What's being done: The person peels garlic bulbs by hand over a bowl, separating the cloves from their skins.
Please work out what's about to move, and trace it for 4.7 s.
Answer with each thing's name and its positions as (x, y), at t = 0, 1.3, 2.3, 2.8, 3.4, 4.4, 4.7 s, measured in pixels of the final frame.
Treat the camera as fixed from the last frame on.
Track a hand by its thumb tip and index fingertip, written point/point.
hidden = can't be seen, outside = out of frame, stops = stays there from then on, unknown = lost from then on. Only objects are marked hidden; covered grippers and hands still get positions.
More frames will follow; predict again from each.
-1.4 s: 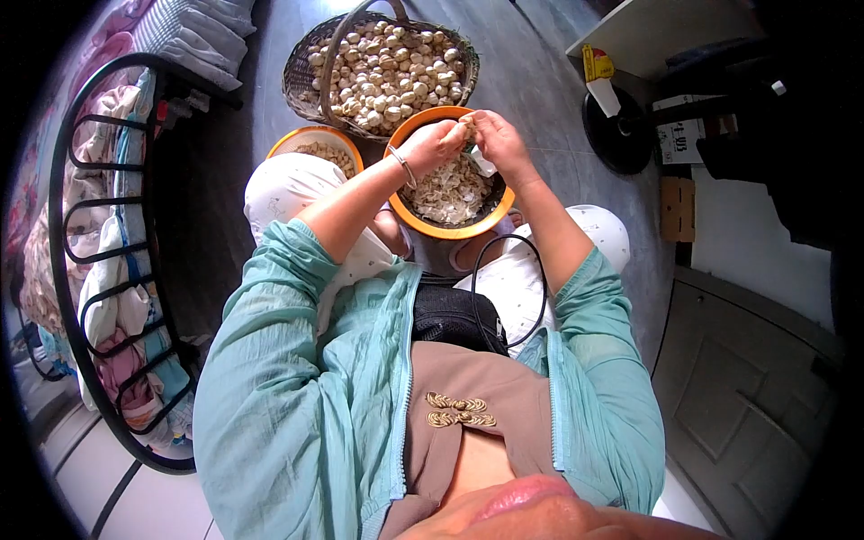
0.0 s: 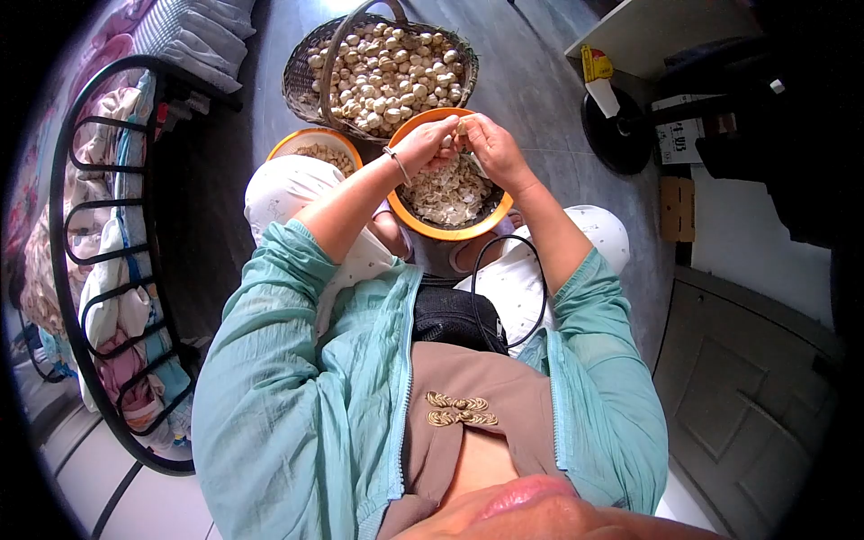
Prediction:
handful of garlic cloves: (456, 138) (455, 134) (467, 143) (450, 155) (293, 138) hidden hidden
left hand: (456, 114)/(455, 141) (456, 117)/(459, 136) (451, 129)/(469, 144) (460, 124)/(463, 143) (309, 108)/(306, 121) (398, 113)/(389, 100) (440, 81)/(422, 83)
right hand: (466, 123)/(462, 127) (459, 126)/(459, 121) (505, 100)/(475, 111) (524, 95)/(494, 104) (502, 98)/(486, 102) (484, 100)/(473, 105) (487, 101)/(479, 103)

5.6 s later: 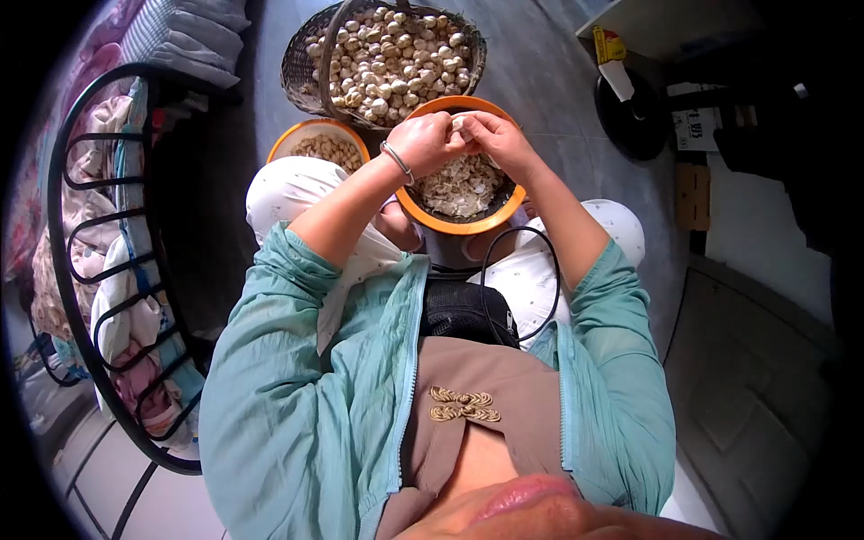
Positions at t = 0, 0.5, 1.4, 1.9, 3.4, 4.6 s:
left hand: (463, 131)/(444, 131) (456, 122)/(450, 127) (473, 117)/(468, 133) (448, 111)/(453, 133) (445, 129)/(441, 140) (449, 136)/(441, 143)
right hand: (467, 116)/(455, 121) (477, 110)/(461, 123) (479, 106)/(468, 113) (462, 131)/(459, 112) stops

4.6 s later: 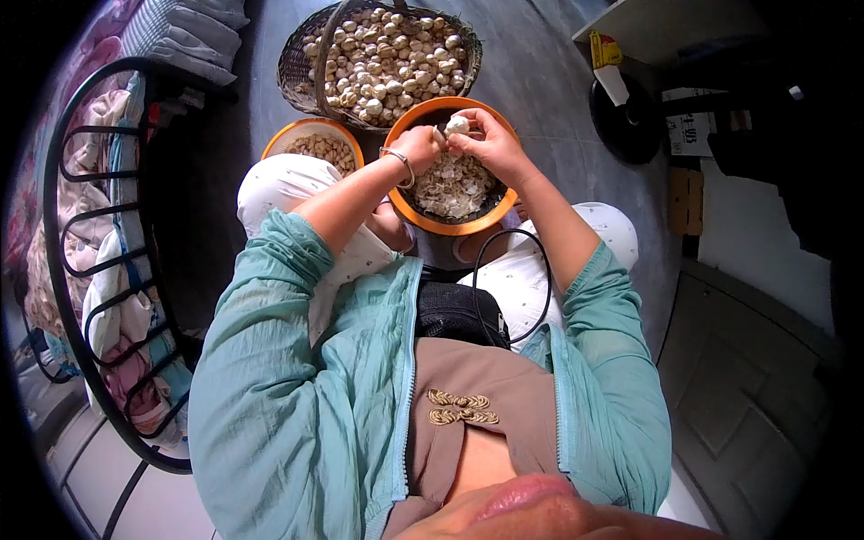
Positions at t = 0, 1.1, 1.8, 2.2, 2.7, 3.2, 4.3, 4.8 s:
left hand: (442, 137)/(434, 144) (447, 124)/(436, 138) (459, 119)/(457, 137) (445, 112)/(442, 133) (447, 115)/(448, 137) (455, 110)/(453, 137) (451, 102)/(462, 137) (442, 99)/(451, 116)
right hand: (455, 133)/(455, 115) (454, 127)/(454, 115) (451, 131)/(451, 119) (449, 135)/(444, 122) (468, 113)/(454, 121) (473, 111)/(462, 110) (453, 125)/(454, 112) (453, 128)/(451, 100)

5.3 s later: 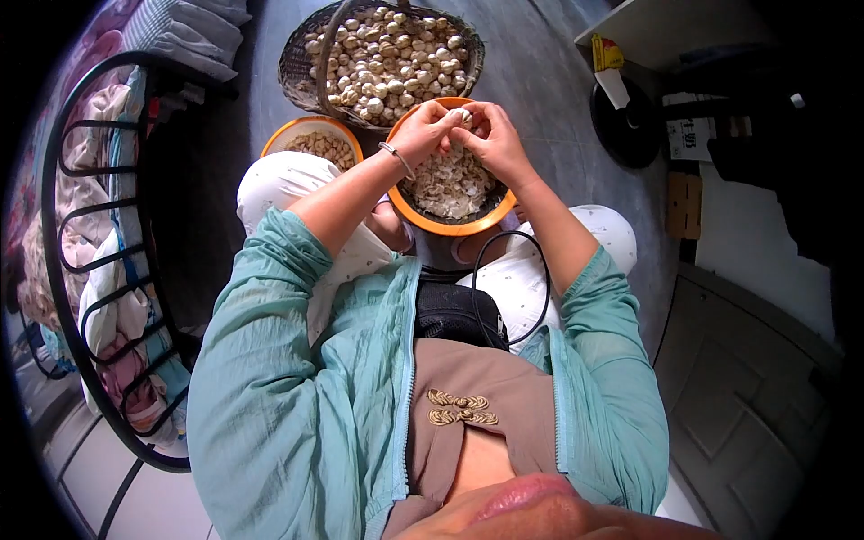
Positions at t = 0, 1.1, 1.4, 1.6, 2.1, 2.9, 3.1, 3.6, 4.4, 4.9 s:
white garlic bulb: (462, 117) (451, 123) (459, 120) (462, 119) (463, 120) (462, 118) (462, 120) (463, 119) (478, 118) (477, 129)
left hand: (459, 105)/(454, 117) (451, 104)/(459, 114) (445, 117)/(452, 124) (459, 107)/(463, 123) (457, 109)/(460, 122) stops
right hand: (456, 129)/(468, 106) (458, 127)/(454, 105) (462, 125)/(463, 101) (459, 126)/(464, 104) (464, 123)/(462, 110) (461, 124)/(460, 109) (463, 126)/(462, 110) (468, 119)/(461, 115) (491, 111)/(473, 109) (461, 119)/(463, 124)

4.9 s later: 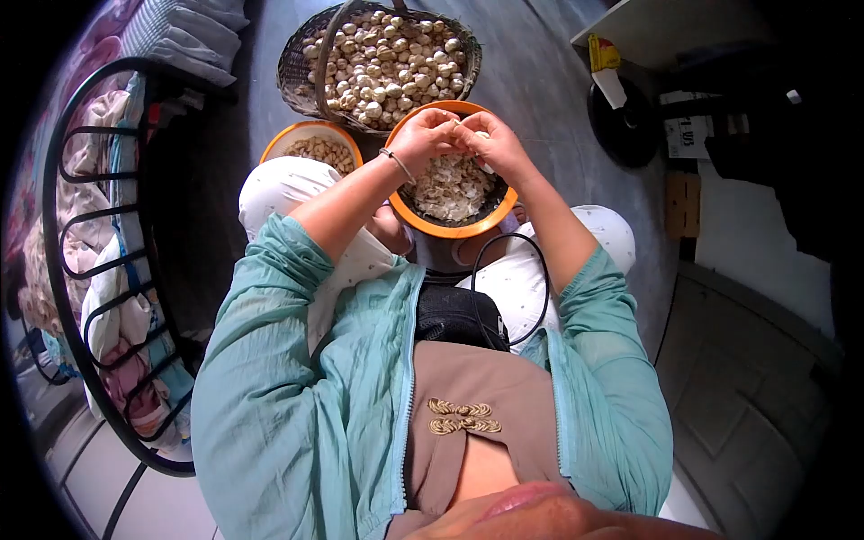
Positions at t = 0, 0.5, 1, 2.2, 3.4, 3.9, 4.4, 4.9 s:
white garlic bulb: (475, 132) (471, 132) (459, 129) (456, 138) (454, 131) (465, 121) (464, 125) (473, 138)
left hand: (456, 118)/(461, 119) (456, 122)/(458, 123) (444, 119)/(451, 119) (453, 125)/(455, 134) (451, 125)/(452, 136) (454, 157)/(451, 156) (453, 117)/(449, 125) (446, 107)/(448, 137)

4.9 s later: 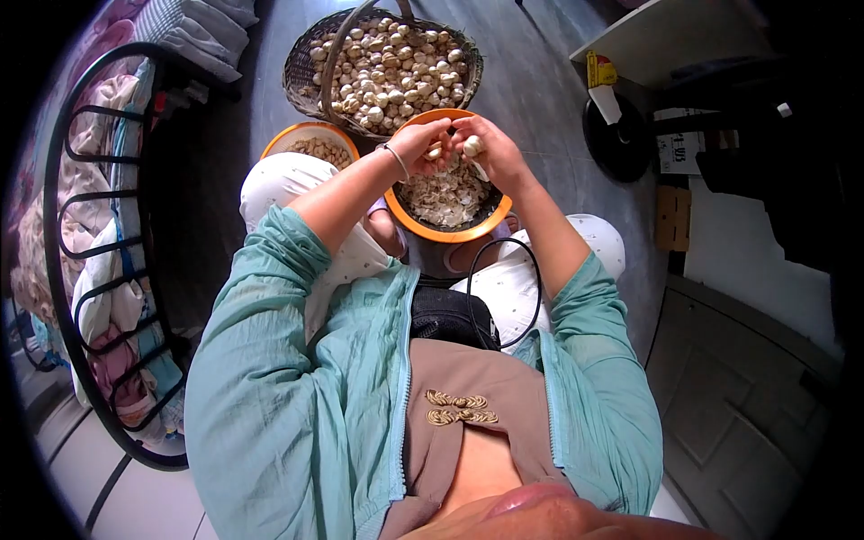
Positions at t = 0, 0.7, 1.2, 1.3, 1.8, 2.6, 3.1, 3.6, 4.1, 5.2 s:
white garlic bulb: (473, 144) (468, 130) (459, 130) (460, 129) (456, 133) (461, 131) (460, 129) (465, 124) (458, 136) (462, 129)
left hand: (448, 114)/(449, 142) (460, 121)/(455, 135) (459, 126)/(454, 134) (459, 126)/(454, 131) (456, 130)/(451, 130) (457, 123)/(456, 128) (454, 127)/(453, 129) (448, 114)/(450, 123) (459, 129)/(456, 141) (457, 116)/(454, 137)
right hand: (474, 119)/(457, 123) (464, 130)/(459, 120) (462, 134)/(458, 121) (462, 134)/(459, 119) (458, 139)/(455, 121) (462, 135)/(460, 118) stops

